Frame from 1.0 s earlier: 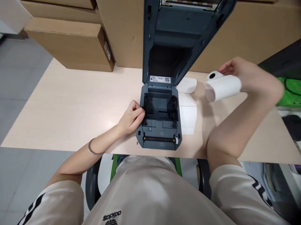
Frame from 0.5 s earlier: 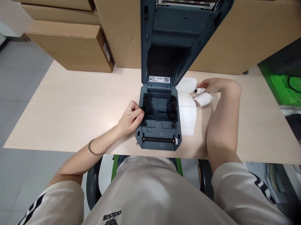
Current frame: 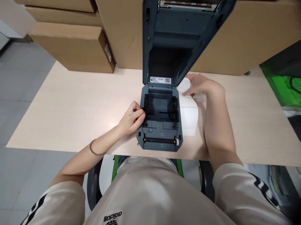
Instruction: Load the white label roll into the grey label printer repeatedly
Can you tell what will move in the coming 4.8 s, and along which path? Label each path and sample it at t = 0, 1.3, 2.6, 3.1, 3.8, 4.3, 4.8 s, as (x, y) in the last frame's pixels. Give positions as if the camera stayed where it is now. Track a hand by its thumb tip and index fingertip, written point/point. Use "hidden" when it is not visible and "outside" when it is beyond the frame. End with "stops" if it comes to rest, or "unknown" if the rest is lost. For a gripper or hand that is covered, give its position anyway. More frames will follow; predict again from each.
large white label roll: (185, 85) (164, 101) (161, 105) stops
grey label printer with hinged lid: (161, 91) (161, 91) (161, 91) (161, 89) (161, 112) stops
left hand: (145, 114)/(144, 120) (144, 115)/(141, 121) (144, 115)/(148, 115) (130, 105)/(132, 96) (131, 104)/(134, 95) (131, 102)/(137, 96) (134, 103)/(139, 99)
right hand: (186, 94)/(181, 82) (168, 113)/(164, 100) (151, 155)/(153, 134) (234, 34)/(193, 27) (168, 150)/(152, 109) (146, 150)/(136, 127) (138, 148)/(138, 131)

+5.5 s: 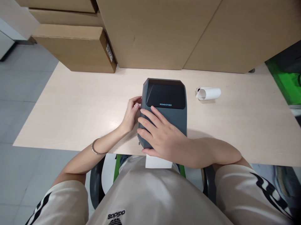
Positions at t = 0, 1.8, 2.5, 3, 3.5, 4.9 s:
large white label roll: (162, 104) (162, 104) (159, 104) (162, 100) (213, 88) (189, 95)
grey label printer with hinged lid: (164, 111) (162, 88) (161, 90) stops
left hand: (136, 103)/(140, 98) (147, 113)/(143, 94) stops
right hand: (140, 146)/(139, 131) (196, 70)/(211, 26) (160, 105)/(159, 93) (160, 111)/(156, 95) (201, 102)/(210, 77) (205, 94)/(206, 86)

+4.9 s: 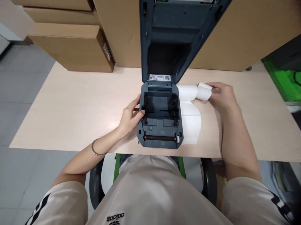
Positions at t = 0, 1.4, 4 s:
small white paper roll with black core: (205, 91) (162, 111) (161, 155)
grey label printer with hinged lid: (160, 89) (160, 89) (168, 107)
left hand: (144, 110)/(143, 92) (145, 112)/(143, 92) (149, 157)/(147, 156)
right hand: (203, 92)/(204, 85) (164, 119)/(165, 122) (200, 132)/(163, 101)

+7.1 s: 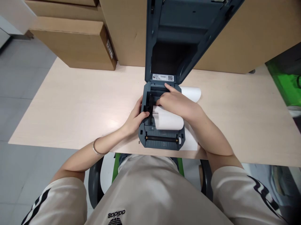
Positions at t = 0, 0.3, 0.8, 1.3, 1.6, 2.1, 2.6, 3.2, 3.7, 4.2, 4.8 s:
large white label roll: (191, 94) (191, 94) (191, 94) (191, 95) (188, 95) (211, 111) (166, 101) (161, 102) stops
small white paper roll with black core: (165, 114) (187, 98) (206, 100) (204, 102) stops
left hand: (148, 113)/(148, 95) (147, 113)/(149, 94) (146, 113)/(149, 94) (146, 113)/(149, 94) (146, 113)/(149, 93) (148, 112)/(149, 93) (147, 113)/(149, 92) (147, 111)/(148, 93) (146, 112)/(147, 94) (144, 105)/(150, 93) (133, 99)/(148, 93)
right hand: (159, 108)/(157, 111) (184, 102)/(182, 95) (199, 97)/(201, 94) (190, 101)/(185, 90) (187, 104)/(181, 92) (208, 128)/(195, 100) (167, 112)/(163, 93) (161, 110)/(158, 93) (143, 164)/(147, 130) (184, 111)/(181, 109) unknown

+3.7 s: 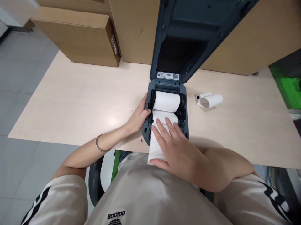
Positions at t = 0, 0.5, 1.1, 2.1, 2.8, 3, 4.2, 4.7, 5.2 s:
grey label printer with hinged lid: (168, 86) (168, 86) hidden (175, 110) (170, 111) (170, 110) (169, 88) stops
left hand: (150, 110)/(151, 91) (149, 103)/(154, 91) (138, 97)/(152, 91) unknown
right hand: (146, 162)/(150, 128) (193, 109)/(187, 107) unknown

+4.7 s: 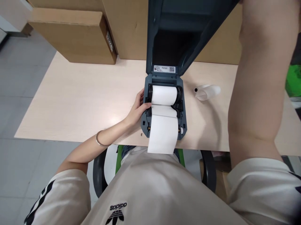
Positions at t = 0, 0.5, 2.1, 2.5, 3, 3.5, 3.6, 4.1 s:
large white label roll: (164, 95) (164, 95) (193, 85) stops
small white paper roll with black core: (207, 91) (207, 91) (207, 91) (207, 91) (210, 91) (173, 97) (163, 99) (159, 99)

